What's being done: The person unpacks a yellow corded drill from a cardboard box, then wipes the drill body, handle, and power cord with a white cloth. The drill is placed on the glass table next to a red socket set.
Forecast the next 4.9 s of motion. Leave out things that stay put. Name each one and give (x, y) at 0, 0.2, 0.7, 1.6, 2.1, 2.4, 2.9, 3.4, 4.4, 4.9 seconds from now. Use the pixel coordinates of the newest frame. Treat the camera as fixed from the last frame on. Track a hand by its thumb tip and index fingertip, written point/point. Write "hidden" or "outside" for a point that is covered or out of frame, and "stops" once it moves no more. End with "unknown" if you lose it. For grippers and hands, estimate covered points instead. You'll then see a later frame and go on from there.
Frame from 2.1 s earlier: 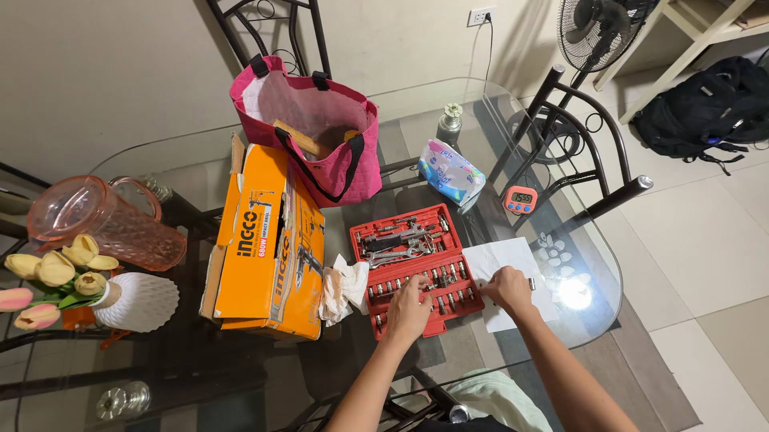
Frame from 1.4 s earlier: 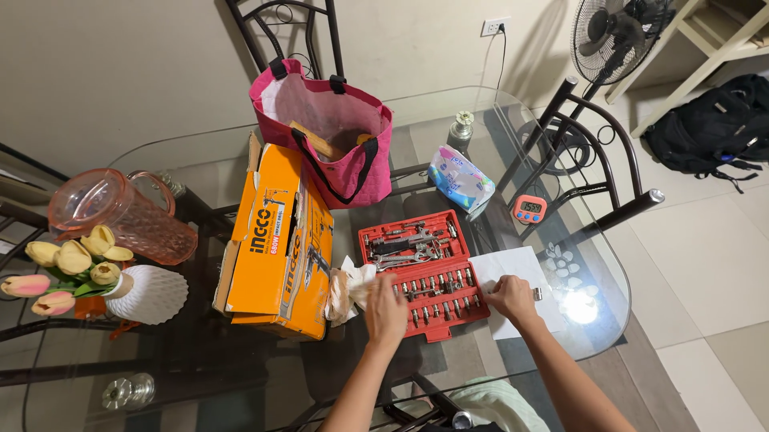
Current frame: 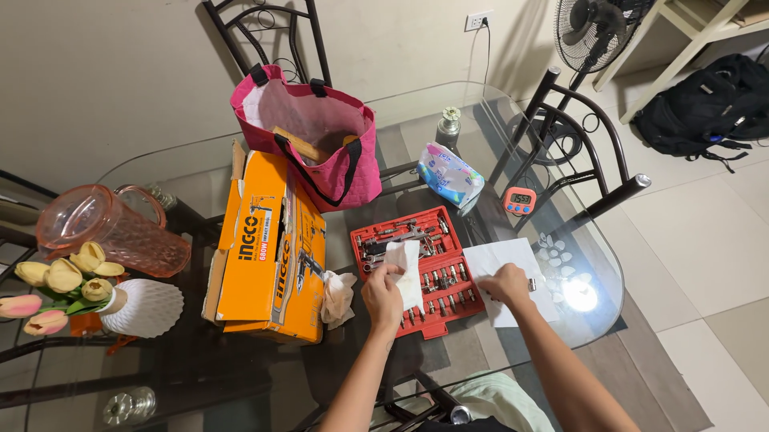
white cloth wipe: (405, 271) (397, 272) (394, 282) (345, 285) (341, 300) stops
small crumpled white wipe: hidden hidden hidden hidden hidden hidden (403, 305) (408, 285) (414, 255) hidden
small metal socket: (532, 284) (532, 284) (532, 284) (532, 284) (531, 287) (485, 267) hidden hidden hidden hidden
left hand: (386, 275)/(396, 270) (381, 276)/(383, 268) (380, 287)/(382, 272) (352, 317)/(340, 290) (399, 285)/(397, 265) (441, 284)/(441, 275) (405, 302)/(414, 299) (406, 301)/(415, 296) (408, 274)/(405, 260) (421, 275)/(410, 249)
right hand: (481, 282)/(494, 291) (488, 276)/(493, 282) (436, 275)/(437, 271) (423, 274)/(421, 264) (526, 287)/(536, 284) (482, 275)/(487, 262) (411, 309)/(393, 287) (415, 291)/(412, 276) (422, 252)/(416, 238) (420, 257)/(422, 269)

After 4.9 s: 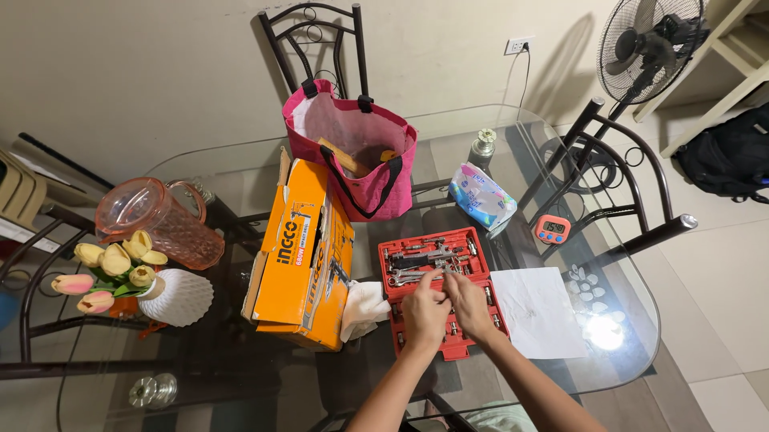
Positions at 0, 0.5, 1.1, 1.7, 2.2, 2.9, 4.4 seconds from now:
orange cardboard drill box: (300, 252) (300, 244) (304, 258) (302, 269) (294, 263) (291, 291) (296, 296)
left hand: (450, 296)/(441, 269) (340, 258)/(324, 238) (313, 250)/(277, 231) (381, 301)/(348, 271) (305, 281)/(304, 256) (241, 293)/(250, 275) (245, 313)/(245, 297)
right hand: (449, 277)/(449, 290) (461, 266)/(473, 264) (470, 238)/(473, 238) (459, 233)/(479, 241) (318, 243)/(353, 217) (313, 274)/(330, 264) (371, 203)/(377, 200)

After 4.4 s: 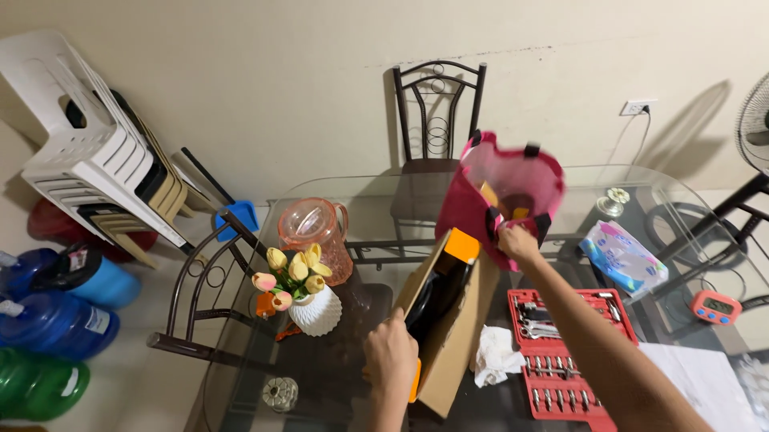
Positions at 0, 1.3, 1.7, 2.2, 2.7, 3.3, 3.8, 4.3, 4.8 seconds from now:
orange cardboard drill box: (442, 322) (456, 328) (456, 336) (449, 332) (434, 320) (401, 295) (394, 282) (400, 295) (400, 295)
pink tote bag: (502, 198) (509, 218) stops
black drill side handle: hidden hidden hidden (468, 319) (453, 323) (520, 365) (529, 405) (497, 395) (471, 407)
left hand: (399, 329)/(398, 314) (432, 307)/(418, 319) (449, 329)/(430, 321) (434, 313)/(419, 314) (407, 297)/(390, 291) (415, 299)/(415, 276) (443, 307)/(434, 296) (456, 350)/(450, 339) (452, 370)/(438, 358)
right hand: (497, 241)/(501, 239) (459, 311)/(458, 299) (450, 314)/(441, 312) (481, 315)/(476, 322) (547, 314)/(543, 327) (637, 343)/(600, 320) (600, 359)/(558, 325) (526, 355)/(526, 364) (485, 357)/(490, 363)

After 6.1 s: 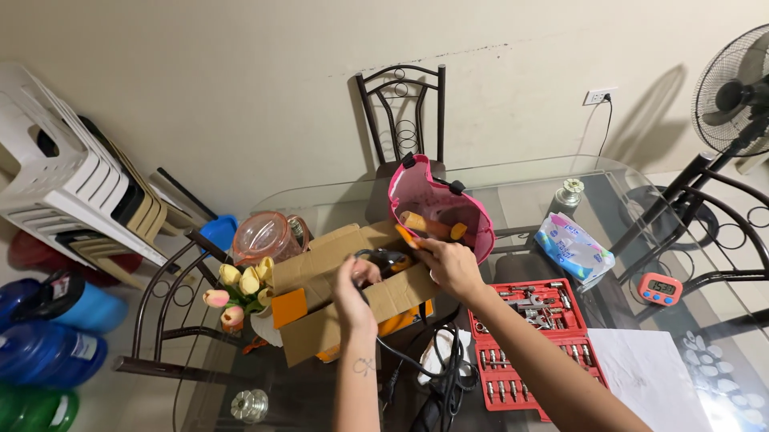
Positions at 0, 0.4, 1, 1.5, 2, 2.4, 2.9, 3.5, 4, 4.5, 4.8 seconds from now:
yellow corded drill: (396, 263) (384, 266) (379, 260) (359, 275) (368, 270) (456, 249) (602, 335) (644, 350) (655, 370) (657, 381) (661, 387)
orange cardboard drill box: (351, 292) (351, 300) (352, 289) (364, 290) (364, 291) (330, 285) stops
left hand: (350, 260)/(359, 276) (332, 233)/(341, 255) (337, 279)/(333, 256) (341, 295)/(320, 276) (284, 295)/(289, 271) (380, 288)/(386, 310) (548, 385)/(532, 364) (622, 422)/(600, 404) outside/(600, 425) outside outside
right hand: (422, 254)/(420, 244) (393, 257)/(398, 234) (381, 273)/(386, 254) (358, 274)/(357, 246) (371, 230)/(366, 175) (477, 200)/(494, 136) (642, 266)/(654, 249) (668, 286)/(670, 258) (632, 298)/(642, 291) (628, 312)/(638, 306) (631, 313)/(639, 307)

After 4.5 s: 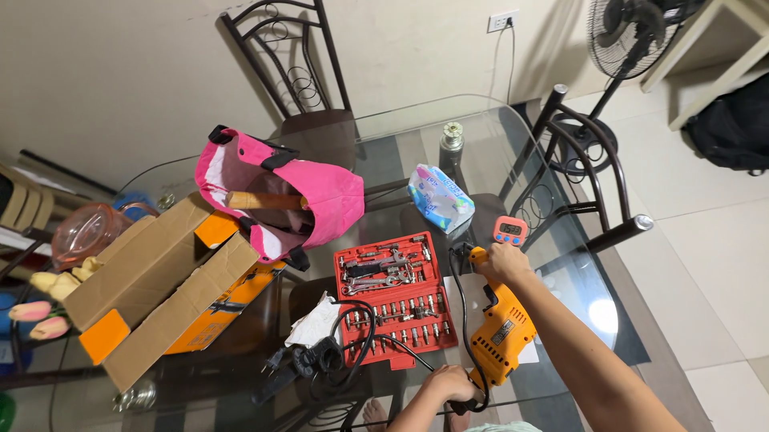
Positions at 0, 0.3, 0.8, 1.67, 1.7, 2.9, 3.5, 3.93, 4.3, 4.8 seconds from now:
yellow corded drill: (501, 329) (500, 335) (492, 341) (508, 331) stops
red socket set case: (394, 296) (394, 296) (394, 296) (388, 289) (387, 288) (383, 232) (371, 225) (367, 230) stops
white cloth wipe: (315, 322) (315, 322) (315, 322) (315, 322) (315, 322) (315, 322) (315, 322) (281, 310) (276, 297) (296, 303)
small crumpled white wipe: hidden hidden hidden hidden hidden hidden hidden (347, 296) (313, 307) hidden
left hand: (484, 400)/(460, 394) (484, 401)/(455, 394) (425, 398)/(434, 381) (373, 384)/(354, 389) (370, 374)/(353, 382) (369, 274)/(377, 286) (320, 299)/(326, 288) (263, 313)/(256, 316) (262, 314)/(253, 294) (279, 312)/(286, 296)
right hand: (480, 269)/(492, 261) (479, 271)/(489, 264) (471, 266)/(474, 251) (419, 338)/(420, 339) (417, 338)/(419, 338) (396, 277)/(399, 279) (388, 270)/(389, 263) (342, 284)/(349, 286) (312, 307)/(318, 300) (311, 291)/(301, 298)

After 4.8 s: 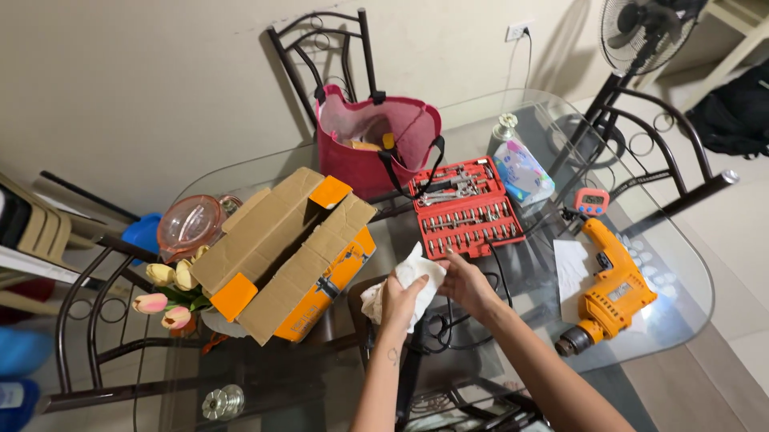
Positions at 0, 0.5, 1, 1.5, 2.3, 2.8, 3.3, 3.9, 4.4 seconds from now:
black drill side handle: (410, 366) (410, 366) (410, 366) (410, 366) (410, 366) (410, 366) (410, 366) (410, 366) (436, 282)
white cloth wipe: (419, 278) (432, 269) (398, 280) (438, 299) (430, 285) (478, 248) (472, 243) hidden hidden
left hand: (428, 278)/(423, 266) (414, 273)/(408, 265) (391, 280)/(386, 275) (395, 325)/(397, 323) (416, 282)/(415, 279) (373, 320)/(353, 309) (369, 296)/(360, 295) (371, 228)/(376, 224) (376, 236)/(379, 231)
right hand: (445, 260)/(433, 269) (435, 263)/(428, 258) (402, 295)/(399, 270) (426, 292)/(433, 298) (425, 282)/(421, 277) (469, 239)/(477, 219) (477, 230)/(465, 222) (458, 273)/(469, 270) (442, 282)/(453, 258)

